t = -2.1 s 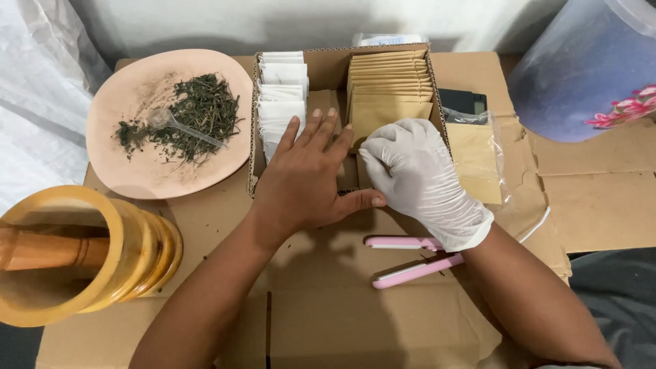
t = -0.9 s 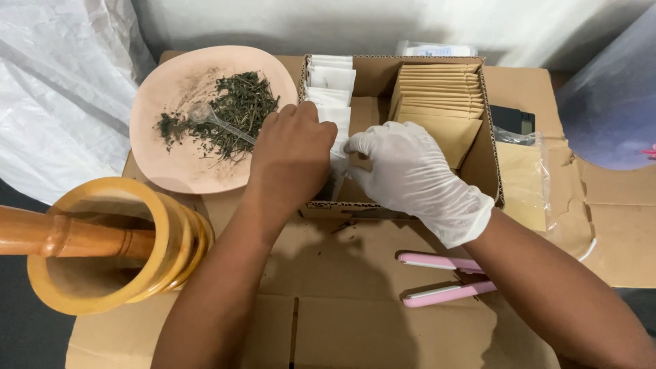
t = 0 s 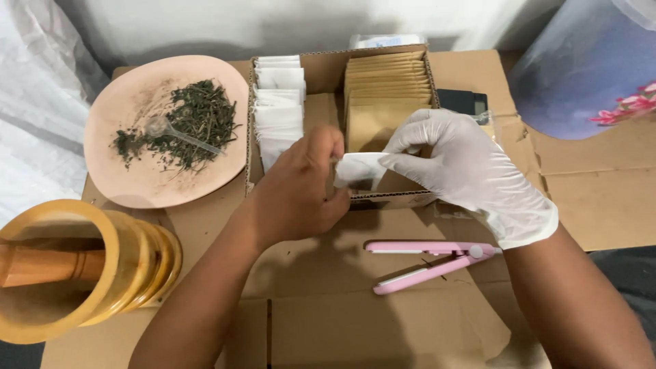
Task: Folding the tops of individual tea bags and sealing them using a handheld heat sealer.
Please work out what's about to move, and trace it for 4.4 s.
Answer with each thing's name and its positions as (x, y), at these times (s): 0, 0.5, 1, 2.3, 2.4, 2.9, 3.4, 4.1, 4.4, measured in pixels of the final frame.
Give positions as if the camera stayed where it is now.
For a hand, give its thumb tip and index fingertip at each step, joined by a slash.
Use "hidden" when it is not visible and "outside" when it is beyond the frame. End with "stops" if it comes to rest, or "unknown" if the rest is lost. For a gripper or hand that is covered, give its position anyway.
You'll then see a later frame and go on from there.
white filled tea bag: (360, 171) (379, 176) (378, 177) (376, 180) (376, 180) (364, 174) (370, 172) hidden hidden
pink handheld heat sealer: (430, 259) (430, 259) (430, 259) (456, 224) (457, 192) (411, 154) (402, 165) stops
left hand: (345, 188)/(339, 154) (357, 216)/(371, 189) (354, 226)/(364, 186) (354, 229)/(373, 191) (354, 231)/(373, 190) (352, 226)/(365, 203) (351, 226)/(355, 206) (351, 220)/(368, 199) (350, 221)/(370, 194)
right hand: (392, 167)/(383, 165) (403, 176)/(394, 175) (412, 168)/(406, 148) (464, 247)/(448, 230) (455, 219)/(440, 198) (385, 182)/(396, 122) (375, 183)/(383, 138) (380, 176)/(382, 142) (382, 171)/(384, 143)

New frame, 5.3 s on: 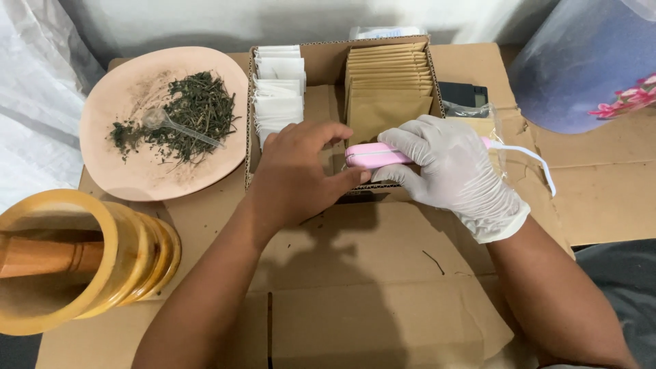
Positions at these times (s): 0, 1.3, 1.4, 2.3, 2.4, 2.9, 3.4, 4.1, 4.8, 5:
pink handheld heat sealer: (398, 154) (396, 132) (395, 132) (392, 135) stops
left hand: (366, 174)/(351, 139) (381, 154)/(360, 135) (378, 153)/(360, 134) (369, 152)/(363, 142) (370, 149)/(363, 142) (374, 150)/(360, 135) (365, 166)/(351, 132) (358, 159)/(346, 131) stops
right hand: (374, 163)/(385, 140) (396, 146)/(396, 97) (402, 139)/(397, 100) (375, 143)/(389, 120) (377, 144)/(389, 122) (374, 153)/(385, 125) stops

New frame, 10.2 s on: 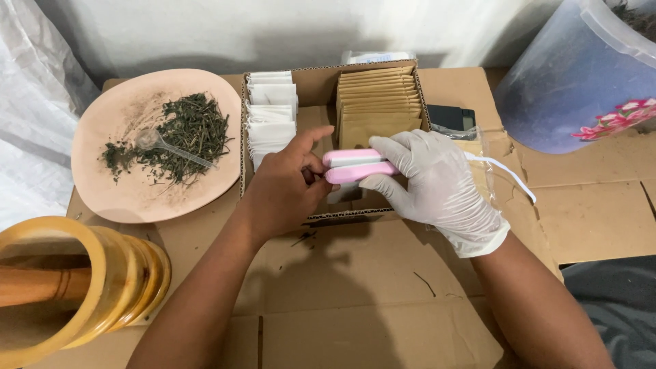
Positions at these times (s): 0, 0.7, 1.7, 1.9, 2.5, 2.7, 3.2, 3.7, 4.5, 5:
pink handheld heat sealer: (380, 165) (407, 145) (393, 264) (391, 265) (393, 264) (403, 261) stops
brown kraft paper envelope: hidden hidden (463, 175) (463, 175) (463, 175) (463, 175) (463, 175) (463, 177) (496, 193) (376, 155)
left hand: (334, 181)/(331, 130) (333, 181)/(320, 112) (331, 180)/(330, 125) (332, 181)/(330, 127) (333, 182)/(335, 134) (333, 182)/(334, 135) (336, 183)/(338, 136) (336, 184)/(340, 139) (335, 183)/(340, 143) (341, 187)/(343, 186)
right hand: (362, 182)/(371, 146) (396, 172)/(405, 115) (403, 268)/(407, 269) (409, 274)/(404, 261) (397, 292)/(398, 264) (439, 260)/(422, 252) (471, 226)/(460, 226) (489, 215)/(459, 214) (521, 183)/(526, 179) (374, 147)/(383, 145)

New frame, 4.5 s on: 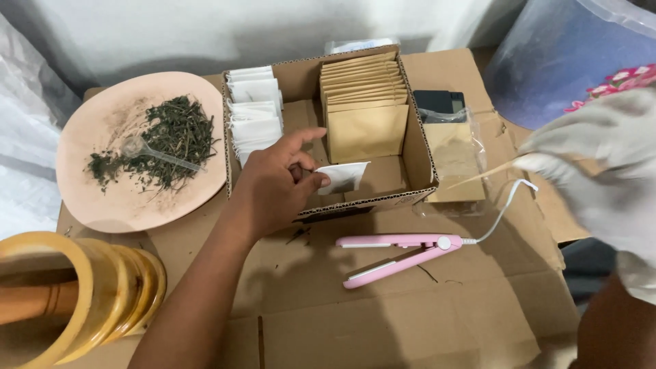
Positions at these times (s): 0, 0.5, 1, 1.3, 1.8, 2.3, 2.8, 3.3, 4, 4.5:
white filled tea bag: (341, 177) (341, 188) (340, 189) (332, 177) (324, 168) (333, 181) (334, 180) (334, 187) (333, 179) (331, 177)
brown kraft paper envelope: (485, 175) (358, 146) (342, 159) (341, 156) (353, 149) (340, 163) (339, 160) (339, 152) (336, 148) (336, 149)
left hand: (323, 178)/(326, 136) (329, 182)/(331, 180) (318, 181)/(326, 179) (320, 172)/(308, 170) (313, 163)/(309, 156) (325, 175)/(328, 173) (318, 175)/(328, 172) (321, 182)/(327, 176) (320, 174)/(325, 174) (316, 168)/(322, 167)
right hand: (511, 164)/(516, 159) (358, 138)/(367, 136) (339, 155)/(332, 121) (354, 141)/(347, 125) (347, 146)/(351, 113) (341, 161)/(341, 140) (339, 179)/(350, 161) (345, 157)/(348, 152) (340, 156)/(342, 150) (342, 157)/(340, 152)

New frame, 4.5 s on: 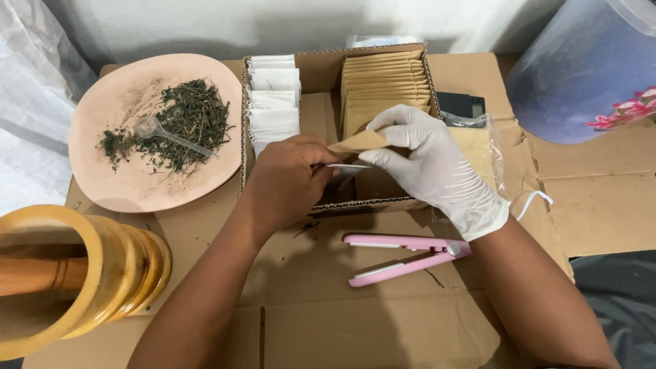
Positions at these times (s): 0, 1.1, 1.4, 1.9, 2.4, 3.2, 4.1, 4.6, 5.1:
right hand: (362, 153)/(361, 148) (357, 151)/(358, 143) (356, 159)/(355, 148) (362, 147)/(358, 139) (362, 158)/(355, 133) (351, 178)/(355, 131) (364, 158)/(362, 142) (366, 153)/(368, 140) (355, 160)/(351, 139)

